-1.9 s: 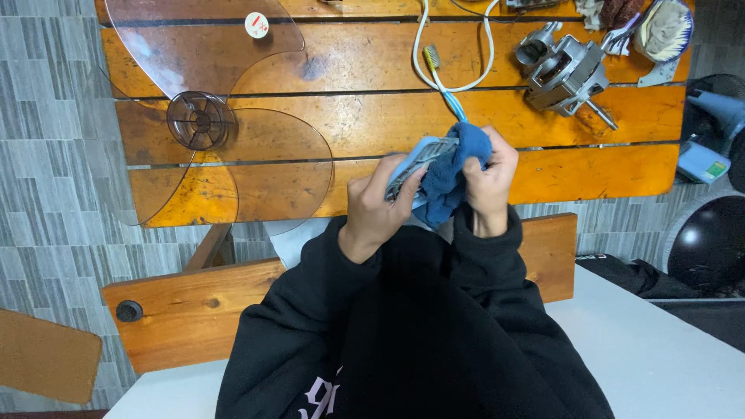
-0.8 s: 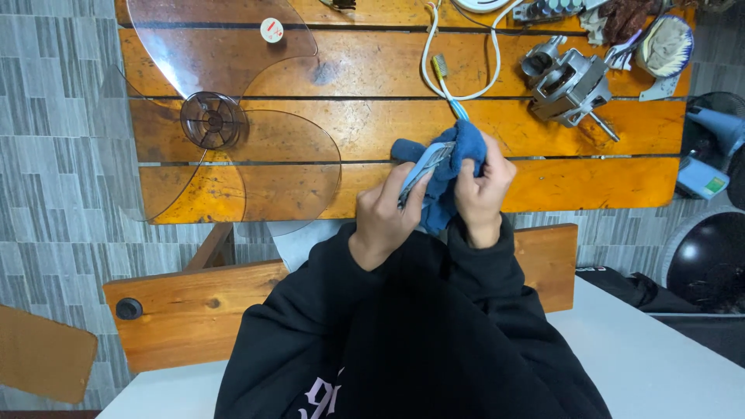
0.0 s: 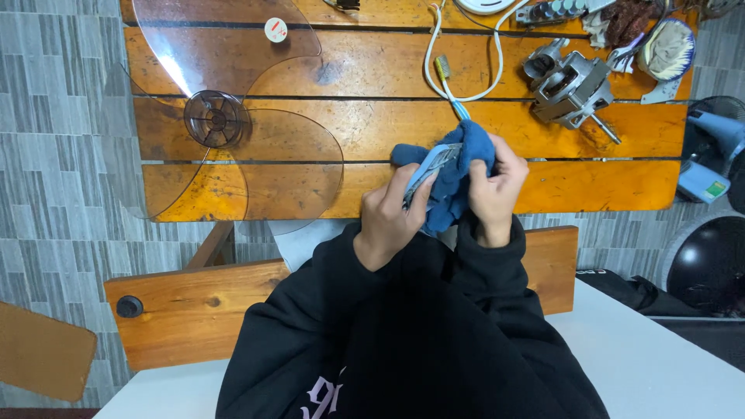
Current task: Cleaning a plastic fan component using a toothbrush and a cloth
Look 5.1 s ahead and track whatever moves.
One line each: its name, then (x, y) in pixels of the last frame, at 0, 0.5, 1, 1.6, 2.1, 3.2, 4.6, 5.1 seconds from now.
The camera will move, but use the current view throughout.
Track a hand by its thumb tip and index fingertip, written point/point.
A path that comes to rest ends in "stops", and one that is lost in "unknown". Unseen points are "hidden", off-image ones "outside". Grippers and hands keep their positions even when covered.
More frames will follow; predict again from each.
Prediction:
dark blue cloth: (458, 171) (456, 172) (453, 170) (454, 146) (453, 160) (482, 141) (432, 157) (436, 171)
left hand: (434, 176)/(426, 167) (431, 171)/(424, 163) (429, 162)/(423, 158) (437, 162)/(429, 154) (424, 174)/(434, 160) (419, 168)/(416, 161) (428, 185)/(423, 175) (425, 184)/(421, 172)
right hand: (476, 156)/(469, 139) (466, 156)/(465, 137) (469, 144)/(466, 124) (482, 156)/(456, 133) (460, 162)/(457, 138) (512, 146)/(500, 143) (445, 169)/(445, 153) (437, 165)/(443, 158)

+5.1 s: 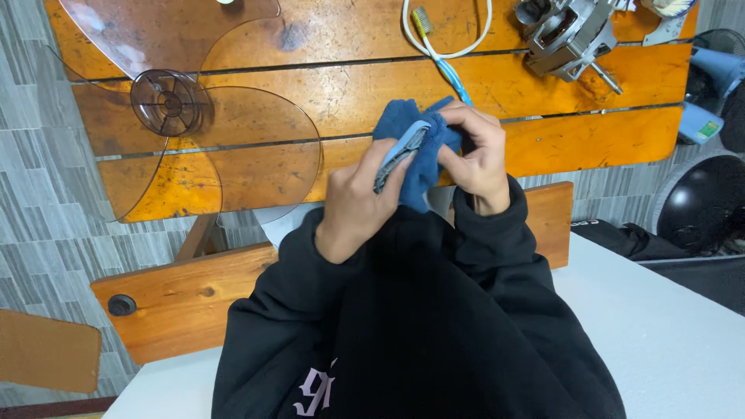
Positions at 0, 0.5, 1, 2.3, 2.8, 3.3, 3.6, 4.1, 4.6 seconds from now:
light blue slotted plastic fan cover: (400, 155) (403, 151) (366, 114) (383, 148) (365, 130) (372, 122) (381, 130) (371, 132) (382, 142)
dark blue cloth: (421, 142) (425, 143) (489, 88) (431, 130) (443, 114) (471, 156) (469, 120) (431, 90) (426, 118)
left hand: (410, 159)/(404, 146) (406, 157)/(403, 147) (325, 133)/(329, 125) (403, 156)/(382, 146) (377, 134)/(354, 127) (381, 127)/(367, 118) (392, 132)/(378, 123) (380, 137)/(373, 128) (397, 151)/(383, 135)
right hand: (422, 136)/(427, 127) (432, 131)/(429, 115) (565, 106)/(548, 90) (425, 133)/(458, 120) (441, 113)/(447, 94) (496, 150)/(498, 137) (486, 103)/(495, 105) (424, 124)/(438, 104) (416, 142)/(425, 94)

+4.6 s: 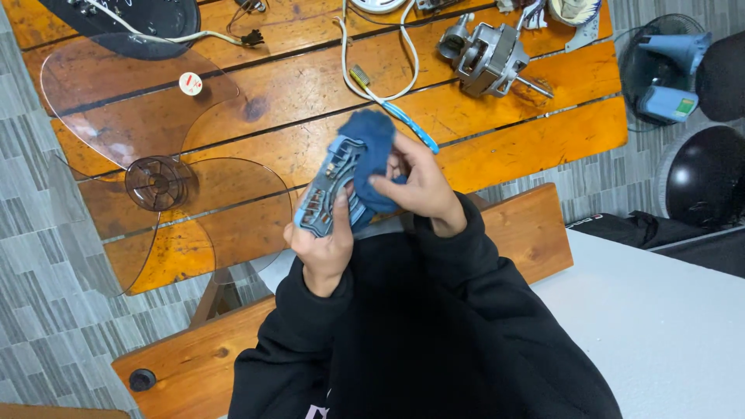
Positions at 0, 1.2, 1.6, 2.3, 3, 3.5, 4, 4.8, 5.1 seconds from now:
light blue slotted plastic fan cover: (329, 186) (325, 188) (325, 189) (329, 184) (326, 181) (338, 202) (334, 200) (343, 226) (338, 215)
dark blue cloth: (372, 157) (370, 158) (371, 161) (372, 159) (377, 158) (385, 180) (378, 183) (379, 185) (370, 180)
left hand: (343, 191)/(329, 180) (333, 193)/(322, 184) (334, 193)/(322, 189) (336, 190)/(326, 188) (335, 180)/(331, 182) (343, 190)/(341, 189) (334, 194)/(333, 192) (346, 211)/(343, 213) (334, 204)/(333, 208)
right hand: (369, 180)/(366, 138) (368, 172)/(378, 179) (363, 177)/(379, 178) (371, 164)/(380, 175) (373, 157)/(391, 171) (370, 166)/(393, 172) (366, 171)/(390, 177) (359, 198)/(401, 186) (357, 192)/(387, 175)

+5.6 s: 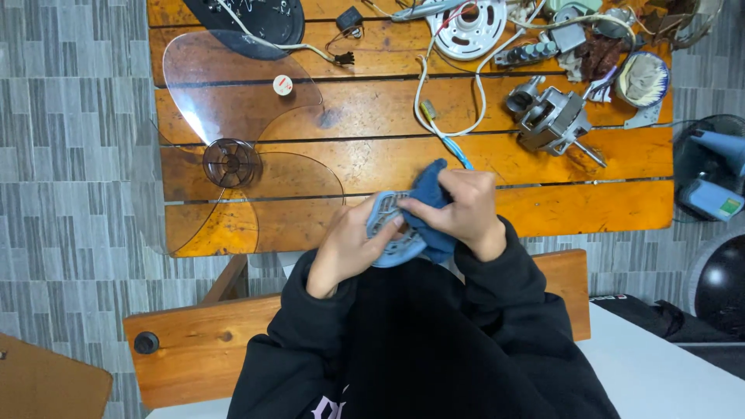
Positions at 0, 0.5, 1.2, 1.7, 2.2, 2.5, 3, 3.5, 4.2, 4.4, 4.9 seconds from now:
light blue slotted plastic fan cover: (393, 228) (392, 221) (394, 218) (388, 209) (389, 208) (389, 211) (382, 205) (372, 201) (374, 200) (387, 196) (388, 202)
dark blue cloth: (431, 207) (448, 169) (426, 191) (420, 197) (413, 191) (411, 190) (403, 181) (401, 180) (401, 181) (423, 170) (464, 167)
left hand: (401, 218)/(395, 220) (391, 213)/(387, 216) (397, 204)/(396, 207) (393, 196)/(394, 197) (397, 193)/(397, 188) (393, 193)/(393, 190) (386, 189)/(386, 187) (374, 185)/(375, 183) (374, 181)/(374, 183) (374, 176)/(372, 180) (376, 182)/(372, 184)
right hand: (403, 198)/(445, 199) (464, 159)/(467, 182) (417, 198)/(424, 163) (412, 192)/(419, 184) (418, 180)/(415, 181) (416, 181)/(411, 174) (410, 184)/(406, 169) (391, 190)/(400, 166) (400, 178)/(399, 163) (451, 156)/(454, 143) (493, 160)/(483, 153)

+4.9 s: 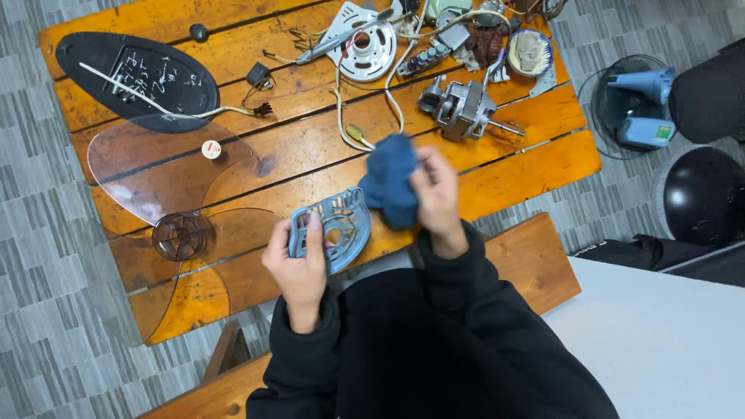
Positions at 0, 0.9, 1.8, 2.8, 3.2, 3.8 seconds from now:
light blue slotted plastic fan cover: (332, 230) (331, 236) (330, 234) (344, 231) (411, 247) (394, 158)
dark blue cloth: (392, 178) (362, 197) (357, 193) (370, 194) (420, 196) (457, 165)
left hand: (315, 217)/(312, 219) (316, 220)/(312, 222) (319, 222)/(317, 229) (329, 219)/(324, 221) (410, 233)/(401, 223) (374, 163)/(366, 147)
right hand: (414, 165)/(405, 161) (358, 204)/(355, 187) (362, 197)/(351, 180) (380, 198)/(369, 176) (452, 170)/(437, 175) (420, 180)/(423, 176)

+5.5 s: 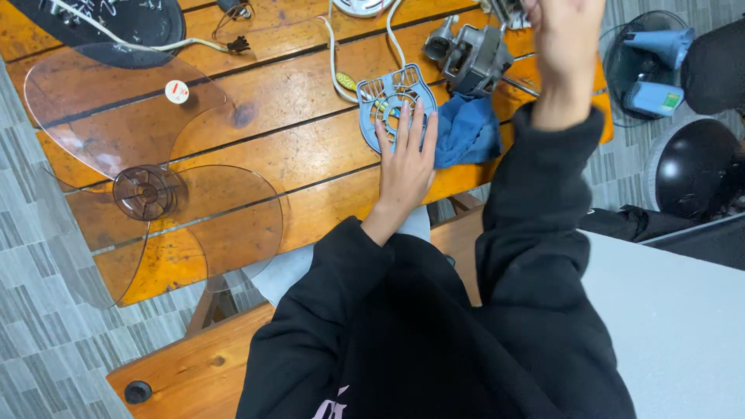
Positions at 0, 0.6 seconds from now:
left hand: (419, 156)/(435, 114) (343, 177)/(338, 148)

